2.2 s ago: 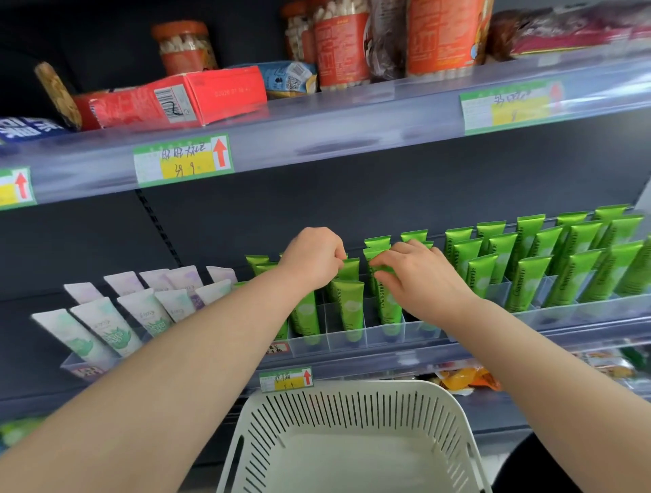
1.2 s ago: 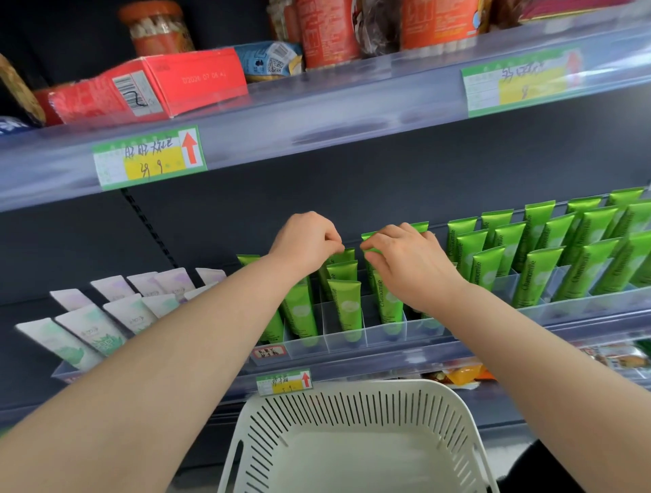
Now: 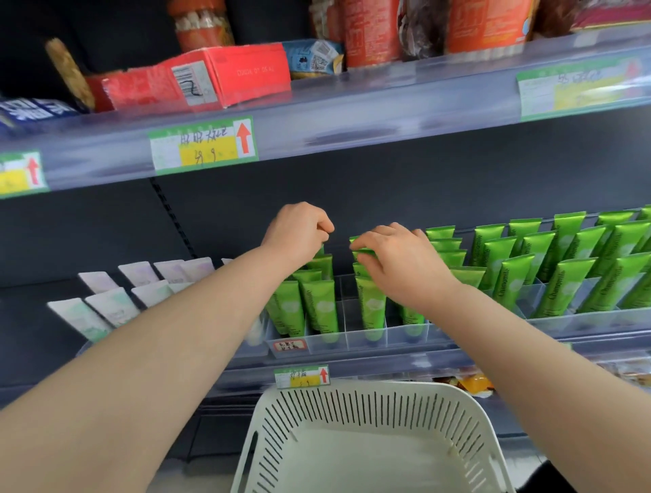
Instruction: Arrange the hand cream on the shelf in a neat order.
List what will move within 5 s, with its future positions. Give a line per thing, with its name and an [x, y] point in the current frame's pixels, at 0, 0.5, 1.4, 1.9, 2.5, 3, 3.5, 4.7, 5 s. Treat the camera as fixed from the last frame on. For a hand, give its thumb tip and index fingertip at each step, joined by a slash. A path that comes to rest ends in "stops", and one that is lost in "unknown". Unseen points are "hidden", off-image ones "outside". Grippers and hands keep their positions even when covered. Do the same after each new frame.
green hand cream tube: hidden [309, 250] hidden hidden hidden [317, 250] [322, 247] stops
left hand: [321, 232]/[331, 229] [296, 262]/[301, 259] [325, 264]/[321, 267] [306, 250]/[322, 248] [323, 245]/[322, 252] [303, 241]/[313, 241] [309, 235]/[318, 232] [270, 267]/[274, 266] [282, 268]/[281, 271]
right hand: [360, 250]/[352, 243] [333, 275]/[329, 284] [356, 255]/[345, 250] [354, 256]/[347, 254] [349, 256]/[343, 256] [352, 251]/[345, 249] [353, 253]/[344, 249] [314, 267]/[297, 260] [318, 268]/[302, 263]

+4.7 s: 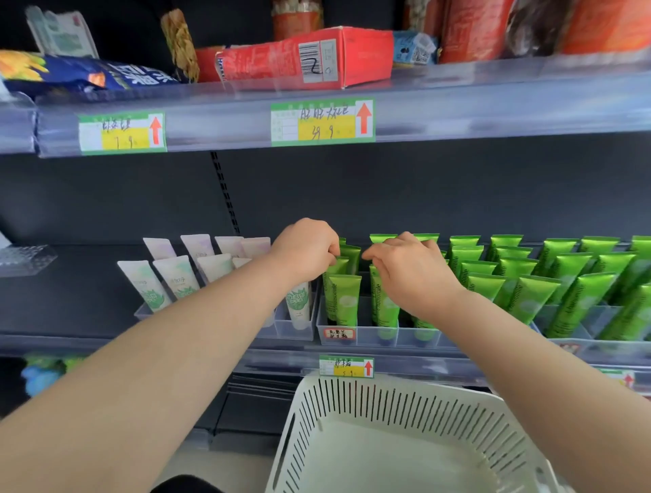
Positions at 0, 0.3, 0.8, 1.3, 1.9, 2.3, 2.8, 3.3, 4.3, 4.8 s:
white and green hand cream tube: hidden hidden [271, 308] [271, 308] [271, 308] [271, 308] [271, 308] [271, 308] [250, 294] [241, 298]
left hand: [334, 254]/[337, 253] [346, 256]/[344, 259] [329, 233]/[336, 231] [349, 229]/[350, 230] [341, 256]/[346, 253] [348, 246]/[342, 250] [332, 234]/[340, 236] [329, 228]/[335, 223] [242, 259]/[239, 267] [200, 251]/[206, 237]
right hand: [383, 258]/[364, 250] [386, 259]/[368, 253] [400, 253]/[379, 244] [403, 252]/[379, 239] [390, 252]/[368, 238] [385, 255]/[362, 240] [391, 246]/[382, 243] [380, 243]/[370, 241] [285, 259]/[281, 266] [227, 254]/[232, 248]

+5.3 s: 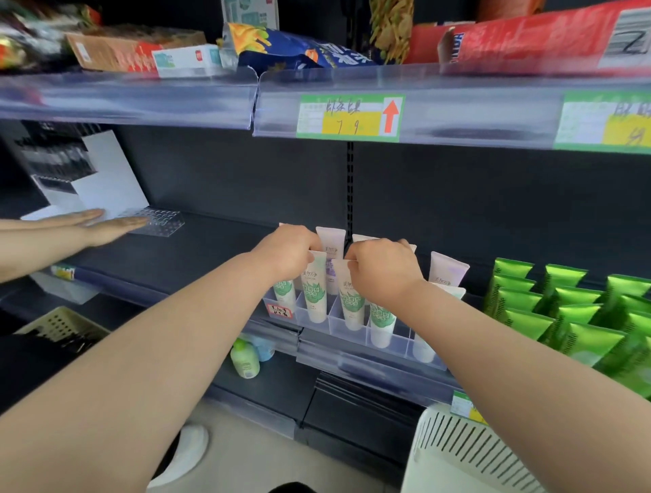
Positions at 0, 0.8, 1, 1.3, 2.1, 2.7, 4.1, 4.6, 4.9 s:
lilac hand cream tube: hidden [389, 265] [399, 269] [399, 270] [408, 269] stops
lilac hand cream tube: [368, 254] [368, 254] [368, 264] [370, 267] [373, 256] [369, 256] [379, 265] stops
left hand: [306, 252]/[314, 254] [332, 238]/[341, 236] [375, 235]/[383, 231] [390, 248]/[401, 240] [383, 232]/[389, 221] [328, 226]/[336, 228] [295, 223]/[312, 217] [361, 229]/[372, 216] [442, 292]/[455, 277]
right hand: [362, 260]/[353, 262] [397, 245]/[382, 242] [427, 241]/[412, 236] [452, 257]/[431, 248] [428, 244]/[418, 226] [384, 235]/[374, 234] [352, 235]/[341, 220] [398, 243]/[383, 224] [499, 327]/[473, 303]

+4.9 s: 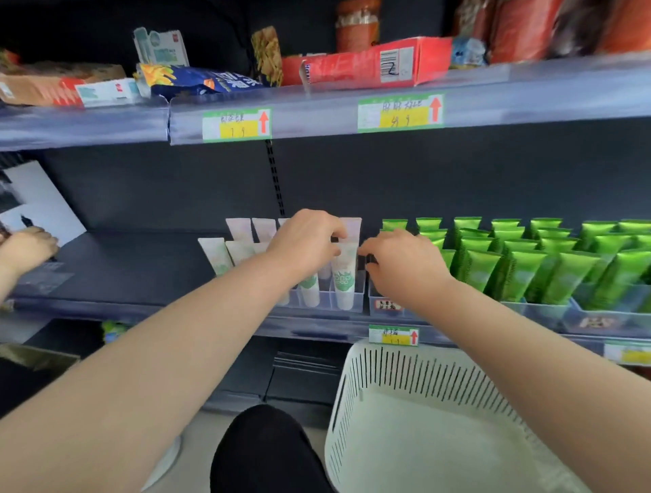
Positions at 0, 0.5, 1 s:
left hand: [335, 245]/[345, 233] [401, 317]/[407, 300] [389, 320]/[411, 290]
right hand: [374, 260]/[359, 249] [478, 329]/[461, 292] [487, 334]/[487, 302]

